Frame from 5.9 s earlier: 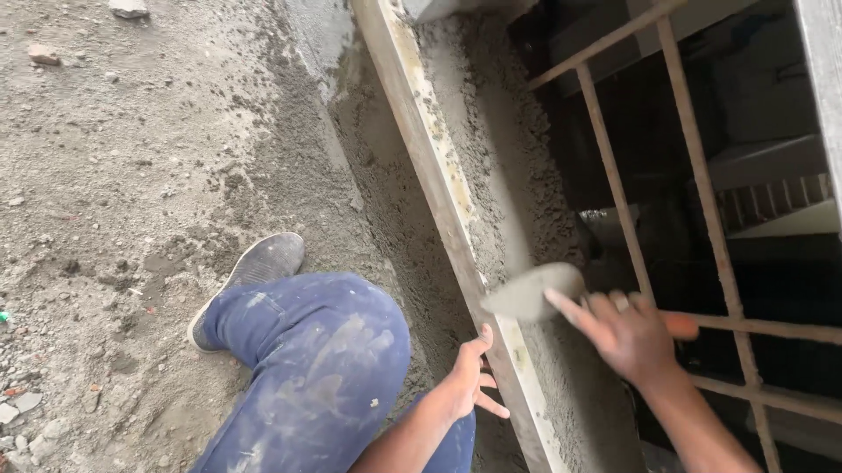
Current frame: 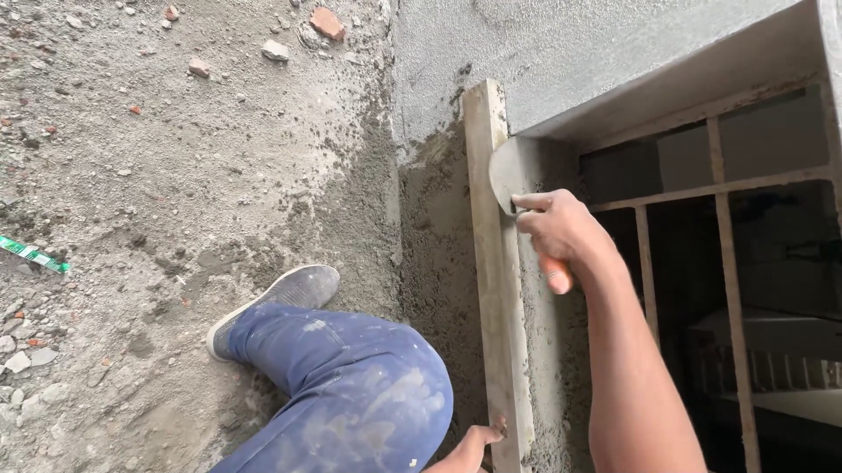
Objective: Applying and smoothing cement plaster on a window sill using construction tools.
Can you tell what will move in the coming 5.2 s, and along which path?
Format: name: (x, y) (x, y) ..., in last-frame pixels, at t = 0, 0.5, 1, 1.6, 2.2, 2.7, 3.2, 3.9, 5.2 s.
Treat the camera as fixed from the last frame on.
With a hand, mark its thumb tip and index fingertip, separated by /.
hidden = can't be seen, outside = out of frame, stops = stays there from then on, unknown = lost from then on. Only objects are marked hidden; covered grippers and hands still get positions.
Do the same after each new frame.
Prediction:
steel trowel with orange handle: (518, 197) (543, 217) (550, 248) (578, 392) outside outside outside outside outside
right hand: (526, 220)/(519, 194) (553, 236)/(543, 219) (556, 261)/(551, 237) (580, 410)/(570, 378) outside outside outside outside outside

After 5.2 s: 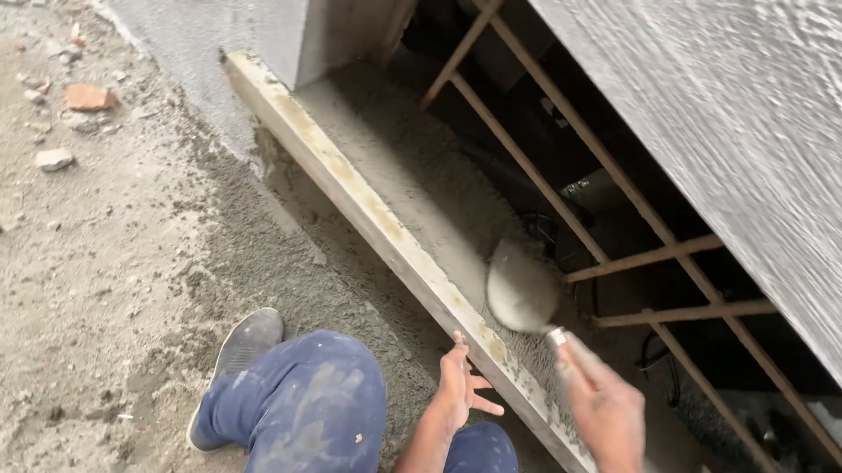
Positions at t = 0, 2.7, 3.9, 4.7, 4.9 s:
steel trowel with orange handle: (530, 300) (357, 138) (461, 230) (430, 195) (431, 192)
right hand: (562, 363)/(575, 337) (394, 177)/(404, 155) (497, 257)/(489, 243) (461, 214)/(461, 206) (474, 210)/(471, 195)

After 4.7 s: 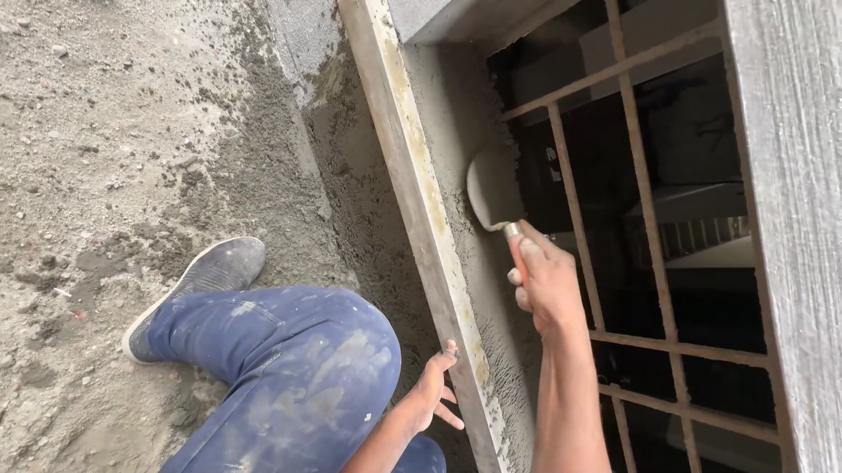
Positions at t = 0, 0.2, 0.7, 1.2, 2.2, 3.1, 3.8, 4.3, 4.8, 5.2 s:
steel trowel with orange handle: (497, 208) (503, 206) (502, 181) (521, 123) (514, 107) (482, 250) outside hidden hidden hidden
left hand: (450, 342)/(449, 353) (449, 340)/(448, 352) (448, 347)/(448, 359) (448, 358)/(445, 364) (454, 346)/(448, 354) (451, 337)/(458, 348) (440, 350)/(431, 353) (430, 338)/(426, 344) (430, 346)/(426, 348) (427, 346)/(421, 346)
right hand: (524, 240)/(518, 231) (544, 243)/(536, 225) (530, 211)/(526, 200) (547, 146)/(542, 132) (548, 131)/(544, 116) (510, 313)/(512, 280) outside outside outside outside

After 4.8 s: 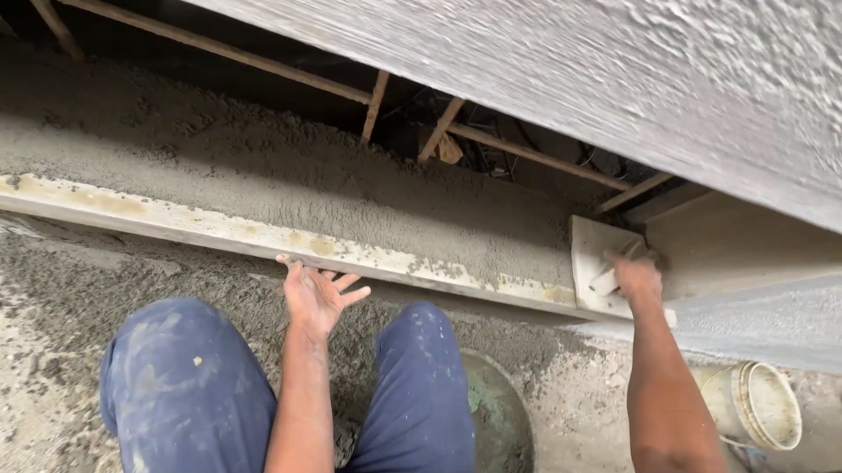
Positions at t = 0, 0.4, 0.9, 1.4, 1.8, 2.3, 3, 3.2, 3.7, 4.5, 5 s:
white square plastering float: (610, 268) (558, 287) (408, 260) (546, 269) (422, 277) (524, 261) (373, 292) (357, 252) (475, 302) (471, 284) (309, 282)
left hand: (294, 260)/(323, 255) (288, 263)/(316, 259) (299, 266)/(328, 259) (301, 268)/(332, 260) (289, 265)/(334, 260) (300, 267)/(337, 264) (324, 266)/(356, 259) (321, 268)/(353, 258) (310, 265)/(345, 262) (319, 270)/(340, 265) (307, 271)/(338, 253)
right hand: (609, 257)/(631, 273) (564, 291)/(586, 247) (424, 271)/(422, 215) (547, 264)/(574, 233) (434, 275)/(451, 218) (521, 253)/(553, 226) (384, 298)/(378, 241) (356, 258)/(360, 208) (479, 293)/(486, 245) (467, 276)/(476, 225) (317, 282)/(312, 230)

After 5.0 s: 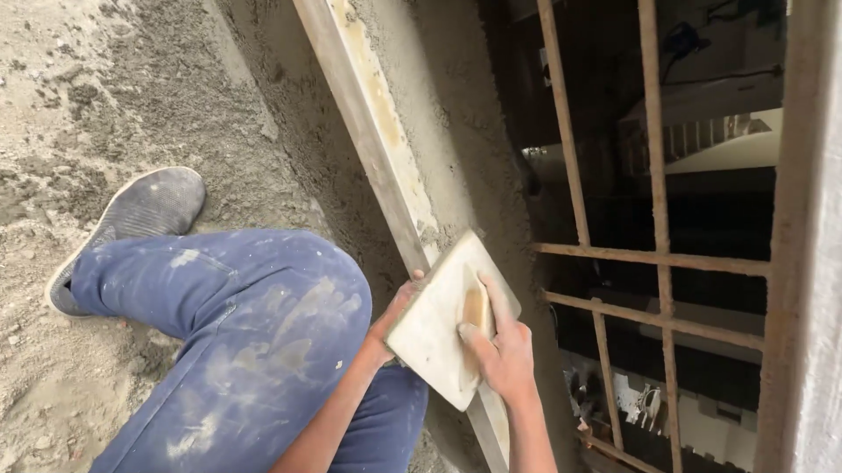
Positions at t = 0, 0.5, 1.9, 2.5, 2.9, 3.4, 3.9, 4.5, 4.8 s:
white square plastering float: (454, 319) (537, 444) (503, 324) (435, 227) (486, 265) (507, 380) (479, 202) (463, 269) (479, 157)
left hand: (414, 277)/(435, 278) (428, 289)/(429, 285) (423, 292)/(421, 288) (422, 299)/(428, 299) (415, 281)/(416, 289) (421, 287)/(419, 287) (430, 282)/(432, 290) (437, 273)/(450, 283) (436, 261)/(439, 264)
right hand: (465, 330)/(486, 278) (539, 438)/(568, 411) (506, 326)/(540, 277) (454, 219)/(480, 160) (492, 256)/(532, 219) (520, 371)/(553, 350) (491, 193)/(518, 149) (475, 257)/(501, 199) (492, 143)/(515, 96)

